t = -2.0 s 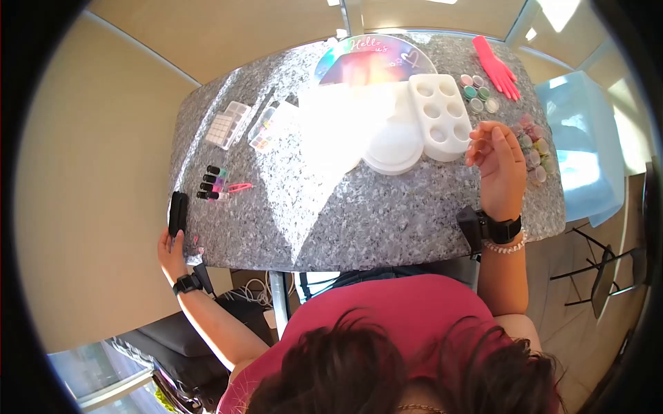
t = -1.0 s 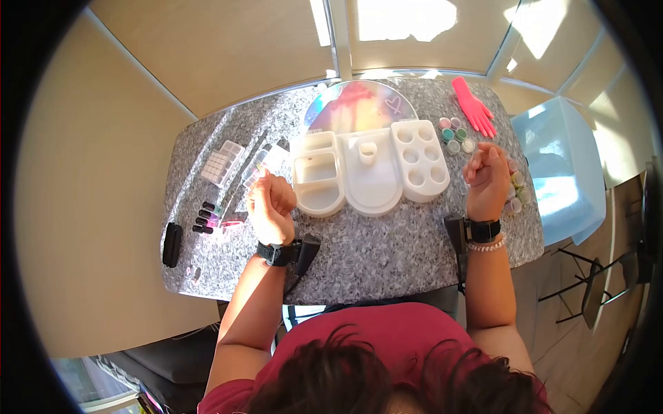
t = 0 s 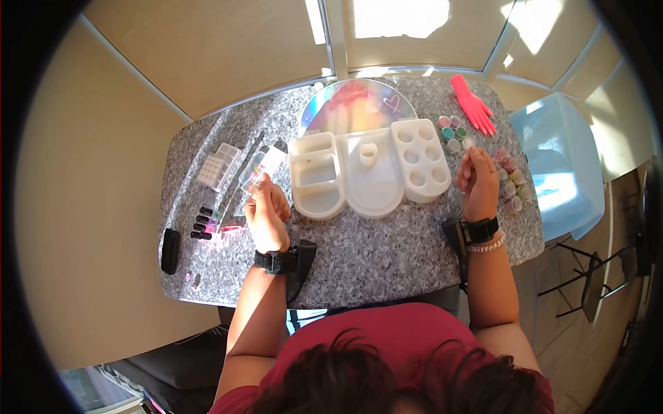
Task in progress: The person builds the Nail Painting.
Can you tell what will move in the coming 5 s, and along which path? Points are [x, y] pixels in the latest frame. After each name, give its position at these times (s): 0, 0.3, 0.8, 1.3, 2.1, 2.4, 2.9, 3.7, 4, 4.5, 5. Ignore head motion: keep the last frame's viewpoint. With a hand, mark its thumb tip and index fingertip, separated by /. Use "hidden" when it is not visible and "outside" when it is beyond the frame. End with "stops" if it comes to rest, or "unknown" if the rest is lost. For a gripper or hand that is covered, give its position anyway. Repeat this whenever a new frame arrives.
pink glitter pot: [444, 121] [444, 121] hidden hidden hidden hidden hidden [448, 120] [445, 112] [404, 139] [404, 141]
left hand: [259, 174]/[269, 208] [255, 174]/[267, 207] [270, 141]/[275, 142] [303, 107]/[299, 112] [290, 119]/[290, 107] [293, 136]/[296, 123] [297, 147]/[296, 139] [298, 161]/[293, 145] [291, 161]/[288, 144] stops
right hand: [475, 147]/[465, 159] [474, 146]/[465, 158] [466, 106]/[452, 108] [421, 77]/[413, 89] [428, 98]/[427, 91] [434, 115]/[435, 107] [430, 122]/[430, 115] [443, 125]/[446, 121] [439, 118]/[439, 110] [405, 147]/[401, 141] [454, 124]/[459, 118]

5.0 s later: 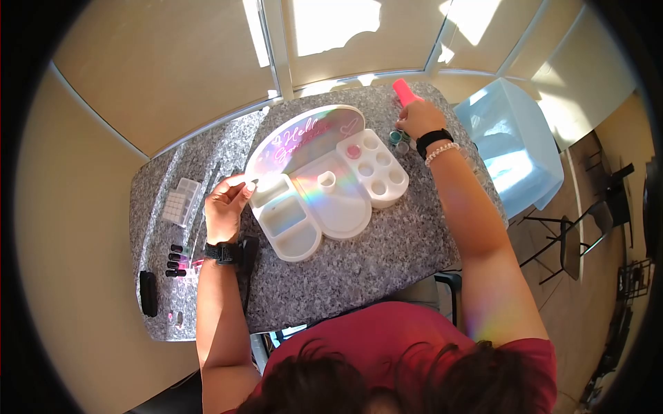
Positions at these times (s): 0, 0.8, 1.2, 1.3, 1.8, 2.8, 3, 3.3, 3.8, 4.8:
purple glitter pot: [390, 130] [370, 139] [371, 145] stops
teal glitter pot: [395, 137] [395, 135] [395, 135] [397, 134] [373, 162] [367, 171] stops
green glitter pot: hidden hidden hidden hidden hidden [404, 128] [388, 147] [384, 157] stops
silver glitter pot: [402, 148] hidden hidden hidden hidden hidden hidden hidden [414, 145] [380, 191]
right hand: [400, 127]/[404, 120] [372, 146]/[369, 136] [397, 142]/[394, 129] [396, 141]/[394, 130] [374, 172]/[374, 157] [401, 133]/[404, 122] [387, 157]/[383, 143] [388, 167]/[382, 152] [412, 156]/[407, 141] [386, 172]/[391, 161]

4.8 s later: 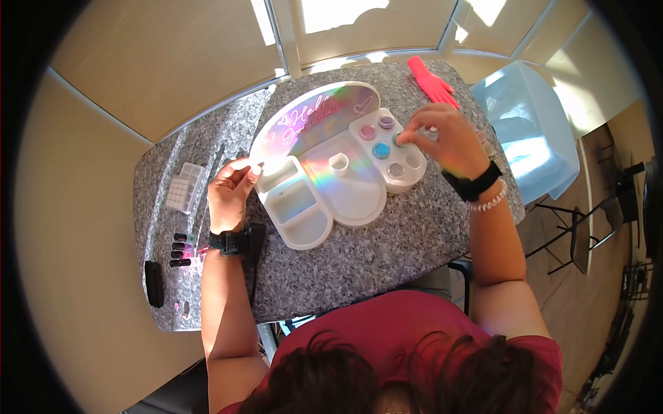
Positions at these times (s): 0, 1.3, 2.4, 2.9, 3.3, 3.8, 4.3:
green glitter pot: [399, 140] [399, 140] [401, 144] [401, 151] stops
white glitter pot: hidden [414, 134] [416, 167] [416, 167] hidden hidden hidden
light pink nail polish bottle: [176, 263] [176, 263] hidden [175, 262] [168, 264] [261, 223] [268, 216]
left hand: [255, 172]/[251, 159] [256, 171]/[252, 159] [158, 217]/[152, 202] [171, 265]/[167, 258] [168, 266]/[162, 258] [257, 231]/[255, 217] [266, 225]/[261, 208]
right hand: [403, 154]/[408, 142] [405, 146]/[407, 136] [399, 154]/[399, 139] [400, 155]/[401, 145] [391, 193]/[389, 173] stops

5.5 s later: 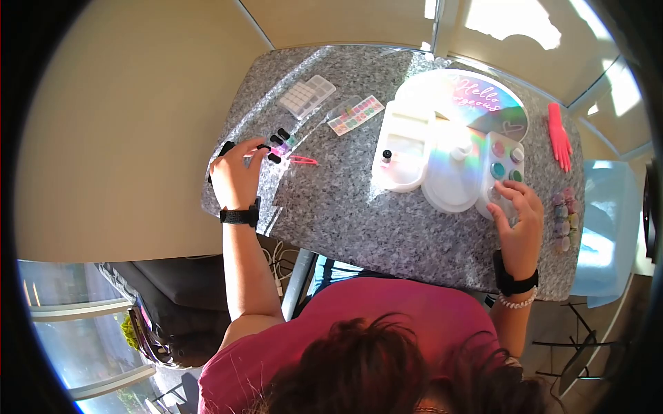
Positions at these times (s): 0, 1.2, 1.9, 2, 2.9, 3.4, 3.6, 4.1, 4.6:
hot pink nail polish bottle: [269, 149] [395, 161] stops
purple nail polish bottle: [281, 144] [281, 144] [273, 140] [275, 137] [407, 162] stops
teal nail polish bottle: [287, 138] [287, 138] [287, 138] [287, 138] [288, 136] [326, 133] [403, 188] [419, 165] [418, 166]
left hand: [262, 149]/[261, 142] [396, 167]/[400, 147] [270, 141]/[264, 134] [275, 138]/[269, 130] [285, 132]/[269, 118] [321, 136]/[314, 128] [399, 196]/[402, 182] [285, 163]/[257, 143] [276, 161]/[265, 153]
right hand: [493, 206]/[502, 187] [493, 207]/[501, 188] [495, 207]/[504, 188] [501, 203]/[512, 183] [415, 172]/[413, 154] [413, 187]/[419, 141] [401, 202]/[407, 161] [419, 175]/[426, 157] [419, 176]/[419, 152]

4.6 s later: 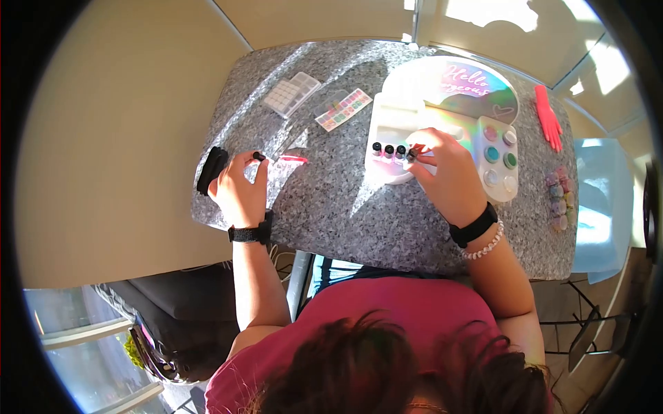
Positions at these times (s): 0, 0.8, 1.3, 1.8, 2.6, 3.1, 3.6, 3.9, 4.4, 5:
pale glitter nail polish bottle: [260, 157] [390, 168] stops
pink tweezers: [294, 158] [294, 158] [296, 158] [368, 189] [407, 168] [416, 177] stops
small jar of dark green sequins: hidden hidden hidden hidden [571, 216] [571, 216] [570, 216] [570, 224] [521, 222] [516, 220]
left hand: [265, 162]/[253, 156] [389, 176]/[393, 162] [306, 162]/[296, 145] [355, 192]/[353, 183] [373, 185]/[364, 144] [373, 185]/[367, 150] [396, 172]/[399, 154] [504, 232]/[512, 226] [513, 232]/[526, 217] [498, 232]/[516, 215]
right hand: [414, 166]/[412, 142] [465, 179]/[472, 167] [468, 182]/[475, 172] [419, 196]/[421, 179] [430, 172]/[430, 163] [524, 193]/[528, 188] [569, 220]/[574, 214] [572, 231]/[573, 224] [527, 233]/[533, 227] [580, 206]/[583, 200]

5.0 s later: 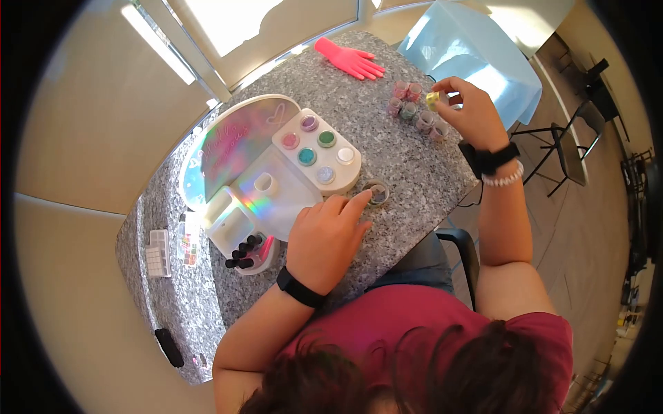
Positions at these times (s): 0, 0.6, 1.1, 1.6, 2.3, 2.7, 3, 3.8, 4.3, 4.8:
small jar of dark green sequins: [377, 194] [371, 198] [367, 206] [369, 205] [368, 211] [367, 210] [367, 210] [367, 209] [364, 208] hidden
small jar of yellow sequins: [433, 100] [377, 188] [375, 203] [374, 204] [374, 204] [373, 205] [372, 205] [371, 206] [369, 207] hidden
small jar of pink sequins: [414, 93] [414, 93] [414, 93] [414, 93] [416, 117] [368, 216] [359, 206] [378, 206] [376, 208] [371, 212]
left hand: [367, 224]/[367, 195] [368, 227]/[370, 204] [366, 225]/[362, 205] [368, 224]/[360, 196] [359, 215]/[356, 192] [364, 230]/[363, 190] [366, 228]/[355, 197] [363, 237]/[367, 214] [362, 236]/[364, 216] [358, 227]/[356, 216]
right hand: [436, 103]/[437, 93] [385, 197]/[377, 184] [389, 211]/[380, 205] [391, 185]/[390, 161] [415, 123]/[414, 109] [379, 218]/[359, 174] [376, 213]/[355, 176] [386, 210]/[379, 199] [383, 214]/[380, 208] [373, 216]/[374, 209]

